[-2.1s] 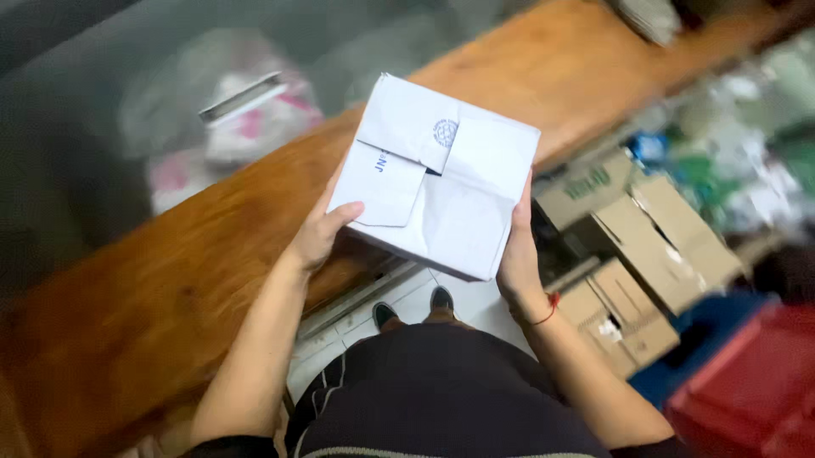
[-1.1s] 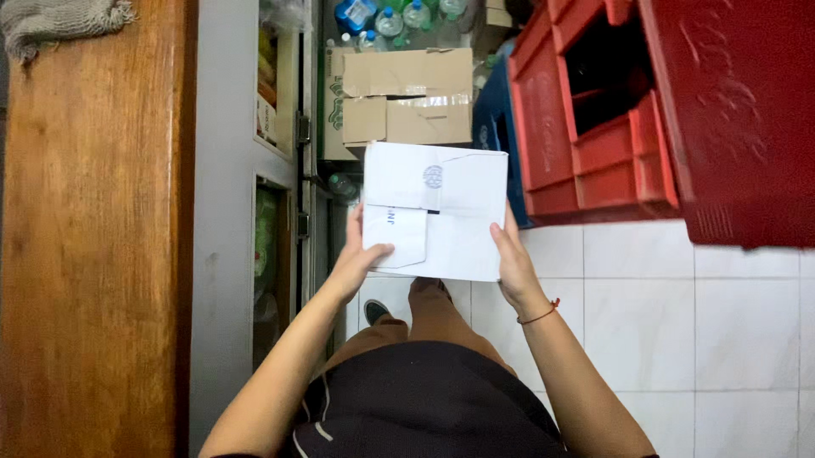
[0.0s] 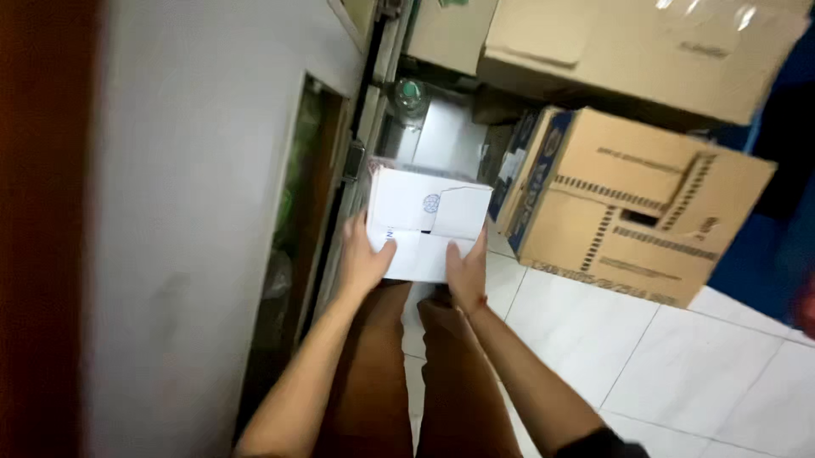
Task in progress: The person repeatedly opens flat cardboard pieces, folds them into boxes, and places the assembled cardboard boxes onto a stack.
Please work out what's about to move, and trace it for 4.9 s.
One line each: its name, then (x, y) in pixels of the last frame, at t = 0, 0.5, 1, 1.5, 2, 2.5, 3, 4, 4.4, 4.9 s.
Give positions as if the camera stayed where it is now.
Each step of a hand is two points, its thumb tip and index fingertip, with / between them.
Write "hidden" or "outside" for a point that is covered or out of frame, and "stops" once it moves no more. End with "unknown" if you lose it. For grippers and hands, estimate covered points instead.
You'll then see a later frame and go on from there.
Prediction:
small white cardboard box: (427, 225) (441, 170) (420, 157) stops
left hand: (392, 242)/(365, 207) (419, 185)/(397, 150) (418, 205)/(404, 174) (356, 396)/(353, 386) outside outside outside outside outside unknown
right hand: (445, 239)/(479, 218) (452, 185)/(488, 170) (437, 202)/(469, 180) (380, 395)/(382, 332) outside outside outside unknown

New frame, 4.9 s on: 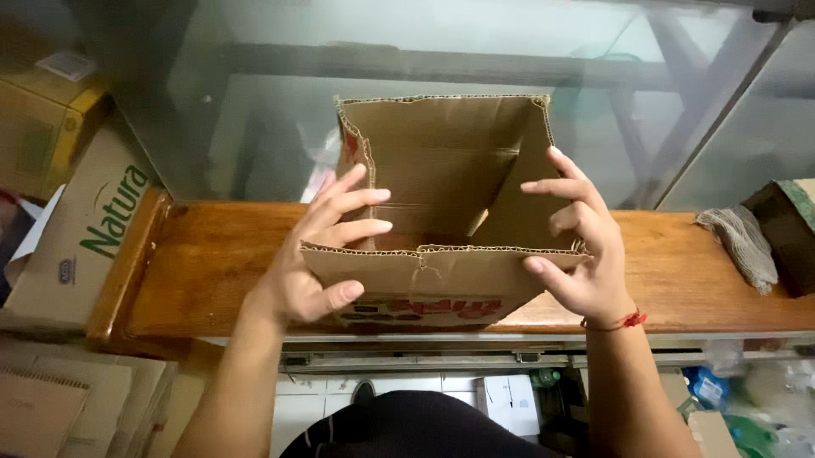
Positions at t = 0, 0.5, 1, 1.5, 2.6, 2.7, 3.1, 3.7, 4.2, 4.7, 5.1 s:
brown cardboard box with red triple label: (443, 216) (433, 222) (434, 221) (432, 220) (412, 244) (410, 243) (411, 237) (410, 227) (457, 209) (448, 234) (449, 236)
left hand: (362, 297)/(390, 232) (367, 236)/(358, 155) (424, 192)/(355, 138) (384, 152)/(366, 149) (418, 178)/(378, 108) (409, 169)/(374, 110) (371, 155)/(362, 149) (395, 187)/(376, 159) (328, 174)/(356, 166) (347, 270)/(346, 240) (351, 256)/(317, 199)
right hand: (516, 263)/(552, 243) (536, 235)/(513, 212) (441, 283)/(410, 253) (419, 126)/(419, 56) (455, 169)/(436, 174) (460, 166)/(441, 163) (482, 179)/(449, 157) (433, 229)/(421, 213) (580, 221)/(561, 195) (553, 271)/(554, 245) (561, 286)/(582, 234)

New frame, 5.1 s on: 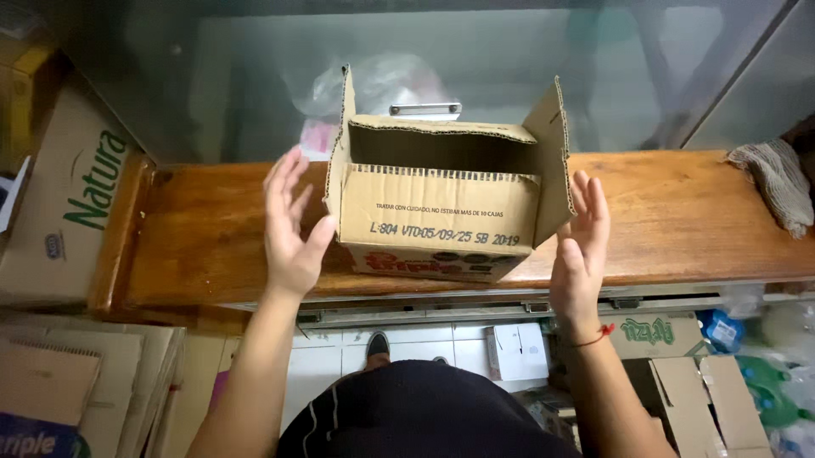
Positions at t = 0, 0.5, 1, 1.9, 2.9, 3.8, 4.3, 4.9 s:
brown cardboard box with red triple label: (443, 191) (438, 197) (443, 181) (448, 185) (439, 198) (441, 206) (442, 211) (556, 251)
left hand: (335, 217)/(293, 156) (341, 190)/(355, 153) (366, 202)/(375, 156) (464, 123)/(495, 70) (447, 198)/(456, 183) (521, 284)/(492, 262) (478, 224)/(455, 163) (496, 222)/(480, 181)
right hand: (569, 241)/(596, 181) (530, 173)/(493, 175) (517, 106)/(498, 93) (501, 229)/(527, 177) (514, 234)/(498, 207) (499, 210)/(500, 215) (564, 201)/(579, 170) (598, 340)/(639, 309)

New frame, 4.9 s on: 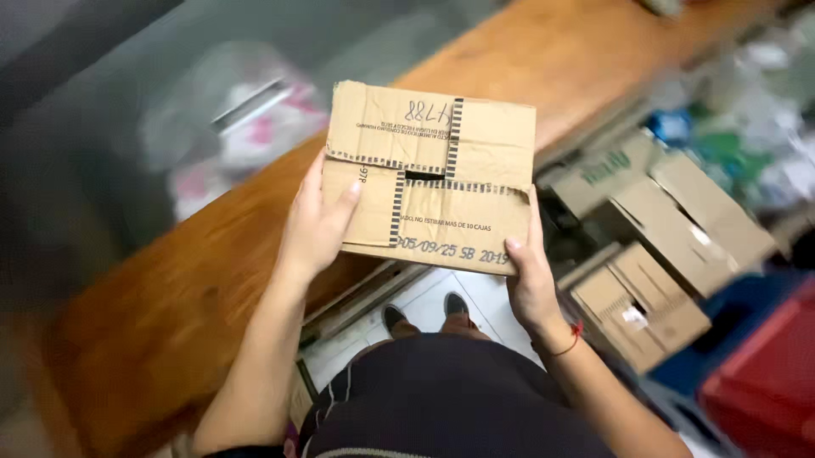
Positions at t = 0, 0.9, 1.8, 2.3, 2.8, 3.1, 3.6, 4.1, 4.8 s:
brown cardboard box with red triple label: (429, 178) (550, 257) (533, 248) (522, 249) stops
left hand: (356, 187)/(325, 151) (512, 257)/(499, 215) (507, 251)/(503, 223) (483, 285)/(475, 258) (454, 305)/(443, 278) (420, 325)/(401, 297) outside outside outside
right hand: (509, 238)/(536, 184) (556, 295)/(576, 289) (514, 282)/(531, 285) (505, 297)/(523, 297) (494, 311)/(492, 298) (418, 310)/(403, 298) outside outside outside

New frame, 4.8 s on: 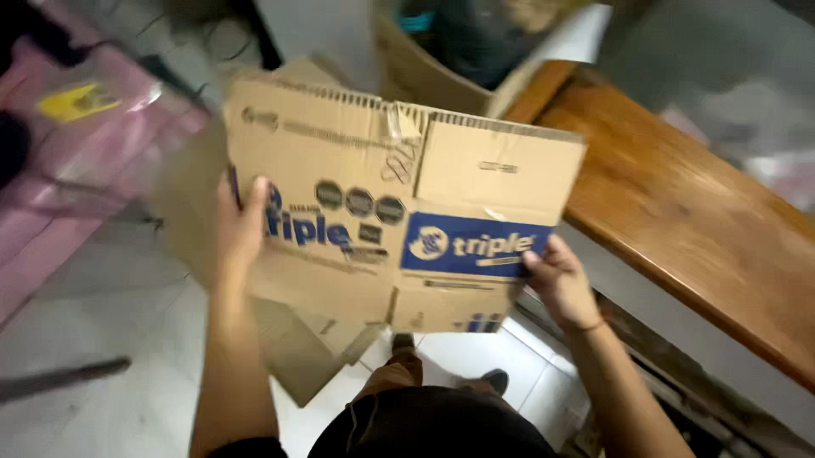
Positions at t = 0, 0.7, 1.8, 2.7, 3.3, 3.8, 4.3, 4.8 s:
brown cardboard box with blue triple label: (401, 210) outside outside outside (811, 200) (802, 210) (788, 215) outside
left hand: (264, 164)/(226, 162) outside/(763, 81) outside outside outside outside outside outside
right hand: (520, 249)/(517, 228) outside outside outside outside outside outside outside

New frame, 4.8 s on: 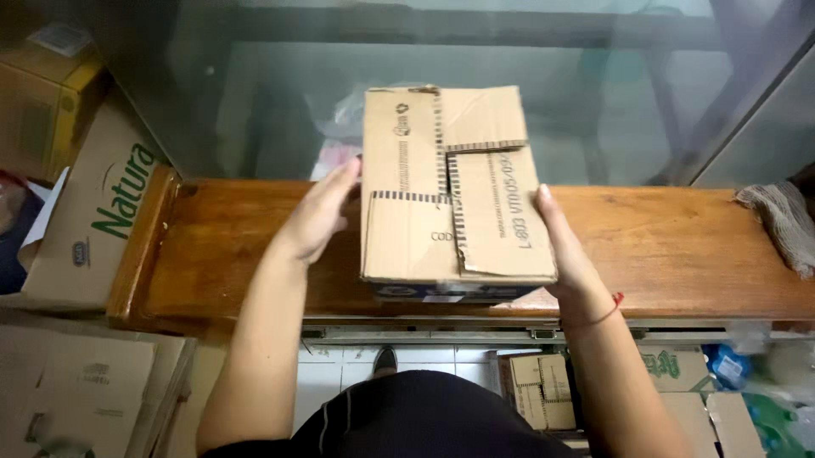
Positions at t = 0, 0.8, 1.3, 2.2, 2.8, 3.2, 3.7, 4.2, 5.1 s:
brown cardboard box with blue triple label: (452, 193) (491, 194) (496, 199) (493, 211) (491, 213) (478, 204) (476, 213) (468, 217) (470, 233)
left hand: (361, 149)/(370, 150) (390, 169)/(392, 146) (437, 235)/(439, 233) (521, 257)/(505, 213) (509, 168)/(476, 98) (512, 163)/(492, 107) (471, 182)/(412, 135) (422, 141)/(416, 126) (406, 133)/(412, 125)
right hand: (534, 176)/(501, 183) (460, 331)/(444, 323) (589, 233)/(574, 224) (580, 270)/(610, 239) (565, 304)/(565, 281) (528, 286)/(511, 272) (484, 148)/(479, 114) (467, 110)/(458, 117) (471, 156)/(453, 158)

